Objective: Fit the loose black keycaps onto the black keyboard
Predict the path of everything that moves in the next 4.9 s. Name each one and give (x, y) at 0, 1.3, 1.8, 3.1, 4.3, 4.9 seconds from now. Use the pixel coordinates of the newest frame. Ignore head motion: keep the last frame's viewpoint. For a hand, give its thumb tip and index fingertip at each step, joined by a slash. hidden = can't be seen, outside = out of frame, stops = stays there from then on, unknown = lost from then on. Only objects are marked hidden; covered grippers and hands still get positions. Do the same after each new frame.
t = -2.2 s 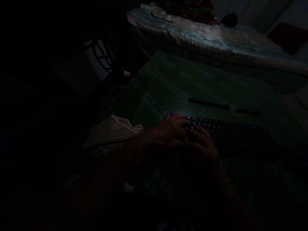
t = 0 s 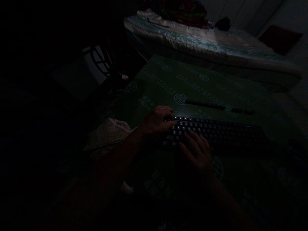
long black spacebar keycap: (197, 103) (197, 103) (197, 103) (197, 103) (187, 101) (182, 122)
left hand: (175, 123)/(173, 122) (172, 118)/(169, 118) (172, 118)/(169, 119) (171, 118)/(170, 117) (170, 116)/(169, 113) (179, 116)/(177, 114)
right hand: (184, 153)/(180, 146) (183, 149)/(179, 143) (182, 147)/(178, 142) (191, 137)/(187, 133) (186, 104)/(182, 104) (183, 126)/(174, 121)

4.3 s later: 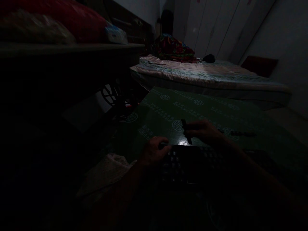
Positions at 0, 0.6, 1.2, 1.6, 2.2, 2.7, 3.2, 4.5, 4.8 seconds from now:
long black spacebar keycap: (186, 132) (181, 159) (195, 189) (210, 195) (207, 190) (213, 193) (204, 181) (213, 196) (212, 197)
left hand: (170, 147)/(170, 143) (178, 151)/(177, 147) (188, 173)/(182, 167) (189, 174)/(187, 170) (188, 165)/(186, 162) (185, 162)/(184, 157) (184, 166)/(184, 155) (197, 181)/(199, 173) (200, 190)/(199, 185)
right hand: (186, 133)/(182, 133) (183, 163)/(174, 155) (197, 187)/(188, 189) (215, 196)/(206, 190) (212, 193)/(204, 192) (221, 197)/(210, 187) (222, 192)/(209, 183) (218, 196)/(214, 198) (218, 203)/(212, 200)

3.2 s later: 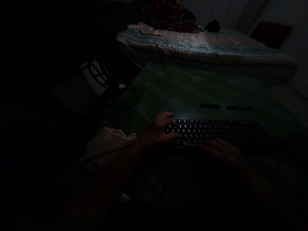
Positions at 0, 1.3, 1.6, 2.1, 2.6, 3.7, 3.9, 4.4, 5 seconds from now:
long black spacebar keycap: (193, 146) (200, 155) (199, 156) (200, 154) (201, 154) (200, 152) (199, 151) (198, 147) (198, 146)
left hand: (177, 136)/(177, 127) (188, 146)/(190, 140) (190, 153)/(190, 150) (190, 155)/(188, 154) (189, 155)/(187, 154) (189, 153)/(191, 152) (189, 154)/(189, 152) (189, 148)/(186, 146) (190, 148)/(187, 146)
right hand: (209, 153)/(199, 148) (205, 156)/(202, 159) (204, 161)/(200, 161) (206, 158)/(202, 161) (209, 154)/(203, 158) (211, 159)/(207, 157) (211, 158)/(206, 156) (213, 152)/(205, 147) (212, 153)/(206, 147)

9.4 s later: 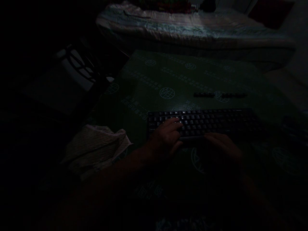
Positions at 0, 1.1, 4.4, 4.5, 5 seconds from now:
left hand: (181, 141)/(180, 141) (180, 144)/(180, 143) (176, 138)/(175, 143) (176, 138)/(175, 142) (177, 140)/(177, 143)
right hand: (206, 144)/(203, 138) (209, 149)/(203, 139) (212, 155)/(202, 144) (211, 157)/(202, 144) (212, 153)/(202, 142)

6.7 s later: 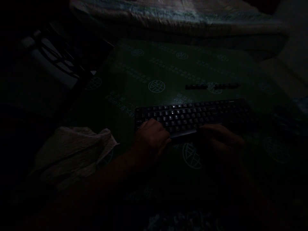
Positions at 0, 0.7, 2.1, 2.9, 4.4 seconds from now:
right hand: (203, 134)/(201, 130) (204, 134)/(201, 131) (200, 133)/(198, 131) (199, 133)/(199, 131) (197, 134)/(198, 138)

